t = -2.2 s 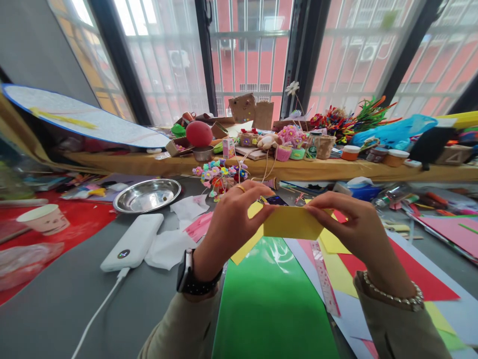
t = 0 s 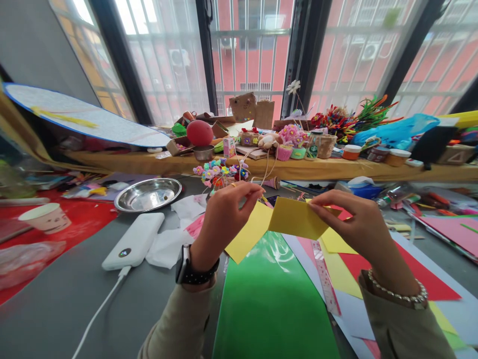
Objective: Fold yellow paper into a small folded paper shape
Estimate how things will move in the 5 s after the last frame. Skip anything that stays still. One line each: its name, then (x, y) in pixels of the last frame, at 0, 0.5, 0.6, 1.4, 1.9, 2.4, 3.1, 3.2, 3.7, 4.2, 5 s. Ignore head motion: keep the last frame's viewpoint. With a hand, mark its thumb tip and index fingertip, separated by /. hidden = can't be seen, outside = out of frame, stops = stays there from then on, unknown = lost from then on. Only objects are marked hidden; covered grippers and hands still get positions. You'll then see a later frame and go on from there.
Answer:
yellow paper sheet: (298, 218) (295, 222) (296, 221) (294, 194) (292, 206) (293, 207) (285, 206) (285, 204) (294, 210) (292, 216) (294, 219)
left hand: (262, 197)/(265, 195) (271, 207)/(278, 206) (270, 206)/(277, 206) (276, 202)/(270, 211) (291, 215)/(267, 222) (278, 209)/(262, 214) (271, 199)/(268, 189) (270, 198)/(269, 195) (280, 206)/(280, 209) (282, 209)/(286, 210) (286, 210)/(287, 214)
right hand: (315, 207)/(311, 208) (312, 212)/(307, 211) (312, 211)/(308, 211) (315, 196)/(319, 175) (277, 237)/(301, 172) (300, 214)/(319, 165) (288, 222)/(297, 175) (292, 216)/(303, 172) (305, 204)/(298, 190) (294, 210)/(289, 210) (297, 209)/(291, 210)

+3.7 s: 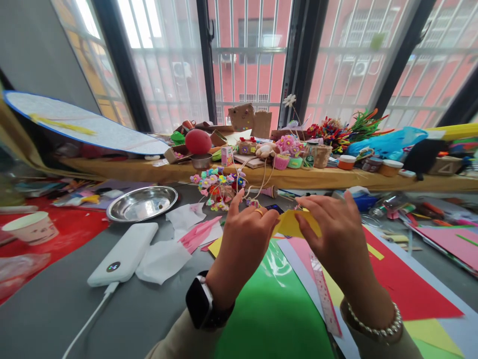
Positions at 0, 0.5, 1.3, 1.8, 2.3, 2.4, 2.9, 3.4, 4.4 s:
yellow paper sheet: (291, 223) (290, 229) (292, 233) (292, 235) (292, 237) (292, 237) (291, 237) (291, 243) (290, 277)
left hand: (277, 219)/(277, 221) (279, 222)/(283, 223) (283, 223)/(284, 227) (286, 223)/(284, 228) (285, 224)/(284, 229) (285, 224)/(284, 229) (284, 224)/(284, 228) (284, 223)/(283, 230) (281, 245)/(285, 248)
right hand: (303, 217)/(295, 203) (291, 223)/(287, 223) (295, 222)/(288, 223) (294, 222)/(287, 222) (294, 223)/(287, 223) (294, 223)/(287, 224) (293, 224)/(285, 224) (292, 223)/(286, 223) (295, 250)/(290, 252)

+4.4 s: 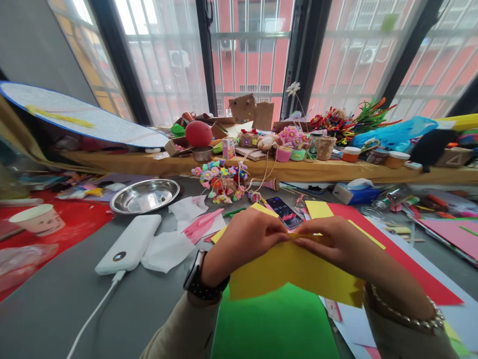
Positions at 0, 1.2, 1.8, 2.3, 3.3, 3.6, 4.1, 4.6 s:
yellow paper sheet: (293, 266) (296, 288) (301, 290) (297, 275) (262, 275) (262, 274) (272, 277) (269, 276)
pink ruler: (334, 310) hidden hidden hidden (326, 271) (328, 271) (325, 258) (287, 258)
left hand: (284, 235)/(288, 238) (296, 243)/(296, 247) (302, 244)/(299, 248) (295, 235)/(293, 237) (229, 262)/(213, 280) (228, 256)/(215, 263) (240, 261)/(226, 271) (249, 258)/(234, 271)
right hand: (299, 240)/(293, 242) (304, 247)/(299, 254) (307, 249)/(305, 256) (303, 240)/(298, 242) (328, 274)/(326, 265) (331, 277)/(330, 268) (335, 263)/(333, 271) (293, 276)/(288, 269)

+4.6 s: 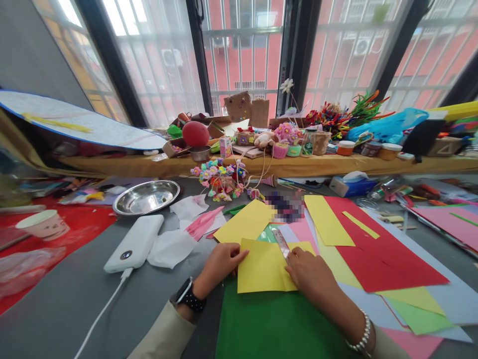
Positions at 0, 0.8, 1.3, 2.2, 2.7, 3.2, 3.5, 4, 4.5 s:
pink ruler: (285, 249) (290, 264) (289, 267) stops
left hand: (249, 251)/(236, 263) (248, 250)/(236, 261) (249, 249)/(236, 261) (249, 248)/(235, 260) (250, 252)/(235, 261) (255, 249)/(255, 256) (260, 250)/(262, 254) (264, 261)/(269, 261) (270, 261)/(275, 260)
right hand: (291, 265)/(287, 260) (288, 269)/(279, 244) (291, 280)/(280, 246) unknown

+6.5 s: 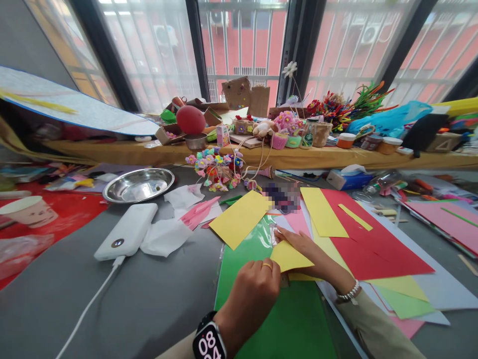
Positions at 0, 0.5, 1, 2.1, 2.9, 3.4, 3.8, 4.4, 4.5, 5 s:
yellow paper sheet: (289, 257) (272, 247) (291, 263) (323, 297) (279, 218) (281, 222) (282, 224) (268, 226) (268, 227) (279, 254)
left hand: (266, 270)/(275, 278) (258, 263)/(255, 269) (261, 276)/(270, 285) (286, 303)/(294, 299) (269, 222)/(268, 230) (269, 223)/(271, 241) (267, 225)/(271, 233) (263, 221)/(272, 223) (264, 222)/(270, 225) (278, 241)/(279, 248)

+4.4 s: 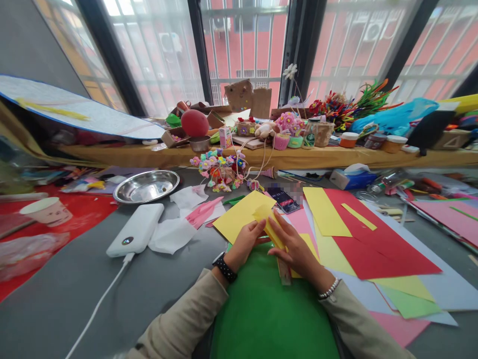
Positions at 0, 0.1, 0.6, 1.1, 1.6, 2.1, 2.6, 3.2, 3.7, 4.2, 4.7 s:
yellow paper sheet: (270, 224) (269, 226) (281, 252) (284, 251) (285, 252) (285, 252) (277, 242) (275, 238) (276, 238) (282, 247) (283, 249)
left hand: (265, 219)/(273, 222) (266, 220)/(272, 224) (279, 239)/(280, 246) (281, 241)/(277, 239) (280, 241)/(276, 243) (280, 240)/(277, 243) (273, 231)/(273, 234) (270, 227)/(271, 231) (270, 228)/(273, 230) (275, 235)/(278, 238) (276, 235)/(276, 238)
right hand: (269, 250)/(269, 218) (270, 259)/(269, 218) (285, 230)/(277, 231) (286, 229)/(282, 235) (286, 229)/(283, 238) (286, 230)/(284, 239) (284, 231)/(281, 235) (281, 235)/(280, 238) (281, 235)/(283, 240) (285, 231)/(282, 234) (284, 232)/(287, 239)

